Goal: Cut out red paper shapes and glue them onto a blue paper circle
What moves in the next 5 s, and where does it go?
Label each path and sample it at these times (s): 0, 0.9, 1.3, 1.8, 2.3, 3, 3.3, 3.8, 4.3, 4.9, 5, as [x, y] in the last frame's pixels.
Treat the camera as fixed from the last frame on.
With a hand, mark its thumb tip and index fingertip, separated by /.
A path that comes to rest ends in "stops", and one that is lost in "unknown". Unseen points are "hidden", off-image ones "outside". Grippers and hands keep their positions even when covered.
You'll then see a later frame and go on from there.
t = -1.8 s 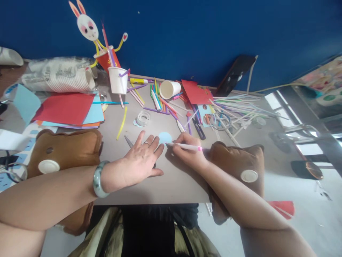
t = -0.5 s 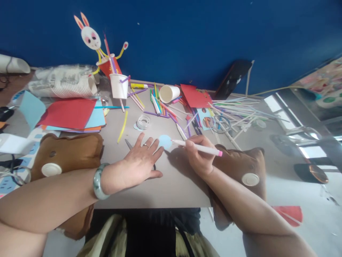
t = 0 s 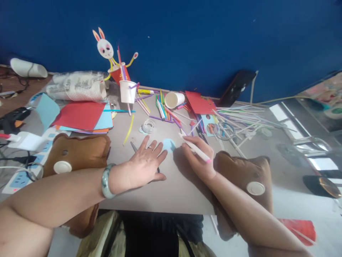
white marker with pink end: [196, 148] [193, 150] [190, 154] [186, 153] [189, 153] [191, 151] stops
right hand: [184, 143]/[182, 139] [182, 147]/[182, 146] [180, 152]/[181, 154] [177, 152]/[178, 154] [180, 150]/[181, 152] [180, 149]/[182, 152] [181, 149]/[183, 152] [181, 149]/[183, 152] [181, 150]/[182, 153] [182, 150]/[184, 152] [184, 149]/[185, 151]

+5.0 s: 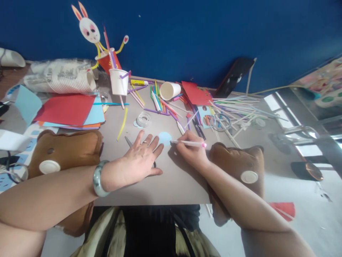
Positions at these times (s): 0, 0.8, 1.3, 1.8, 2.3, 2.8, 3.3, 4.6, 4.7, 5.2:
white marker with pink end: [189, 143] [182, 145] [180, 145] [180, 145] [185, 144] [186, 145] [196, 141] [185, 145] stops
right hand: [180, 141]/[182, 144] [173, 144]/[173, 145] [170, 144]/[171, 146] [171, 144]/[171, 145] [175, 141]/[176, 143] [175, 142]/[176, 144] [184, 139]/[186, 142] [175, 144]/[176, 146] stops

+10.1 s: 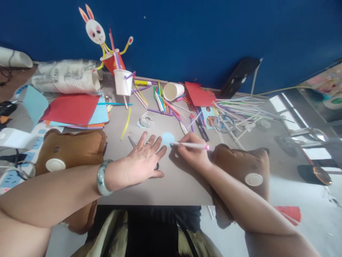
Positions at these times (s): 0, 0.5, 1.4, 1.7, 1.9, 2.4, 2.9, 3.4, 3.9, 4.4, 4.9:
white marker with pink end: [191, 145] [188, 146] [187, 146] [187, 146] [187, 146] [191, 145] [190, 145] [191, 140] [188, 141] [187, 143] [188, 136]
right hand: [180, 144]/[182, 146] [177, 145]/[179, 147] [178, 145]/[179, 147] [177, 145]/[178, 147] [177, 145]/[178, 147] [180, 144]/[182, 146] [181, 143]/[183, 145] [182, 137]/[183, 139] [178, 138]/[179, 140] [177, 140]/[177, 140] [182, 135]/[179, 129]

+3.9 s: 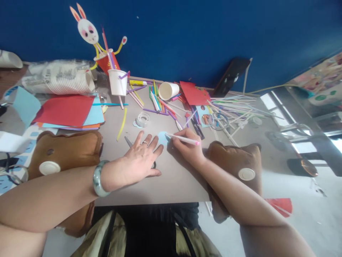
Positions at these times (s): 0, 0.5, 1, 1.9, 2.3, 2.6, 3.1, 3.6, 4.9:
white marker with pink end: [184, 139] [183, 141] [184, 135] [160, 123] [151, 121] stops
white marker with grey end: [154, 102] [154, 102] [154, 102] [154, 102] [154, 102] [154, 102] [153, 100] [161, 93] [182, 134]
right hand: [174, 137]/[175, 138] [173, 139]/[173, 139] [178, 133]/[175, 128] [163, 122]/[159, 122] [159, 111]/[156, 112] [178, 121]/[177, 122] [154, 105]/[154, 98] [163, 101]/[154, 85] [176, 132]/[175, 132]

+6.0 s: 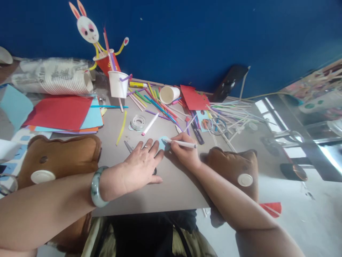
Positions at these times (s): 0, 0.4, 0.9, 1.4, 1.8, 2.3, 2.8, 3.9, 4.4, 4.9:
right hand: [173, 142]/[172, 143] [172, 142]/[172, 143] [173, 141]/[172, 143] [173, 142]/[173, 143] [175, 141]/[175, 143] [172, 142]/[172, 144] [173, 142]/[174, 144] [173, 137]/[175, 137] [172, 136]/[173, 142] [172, 135]/[174, 142]

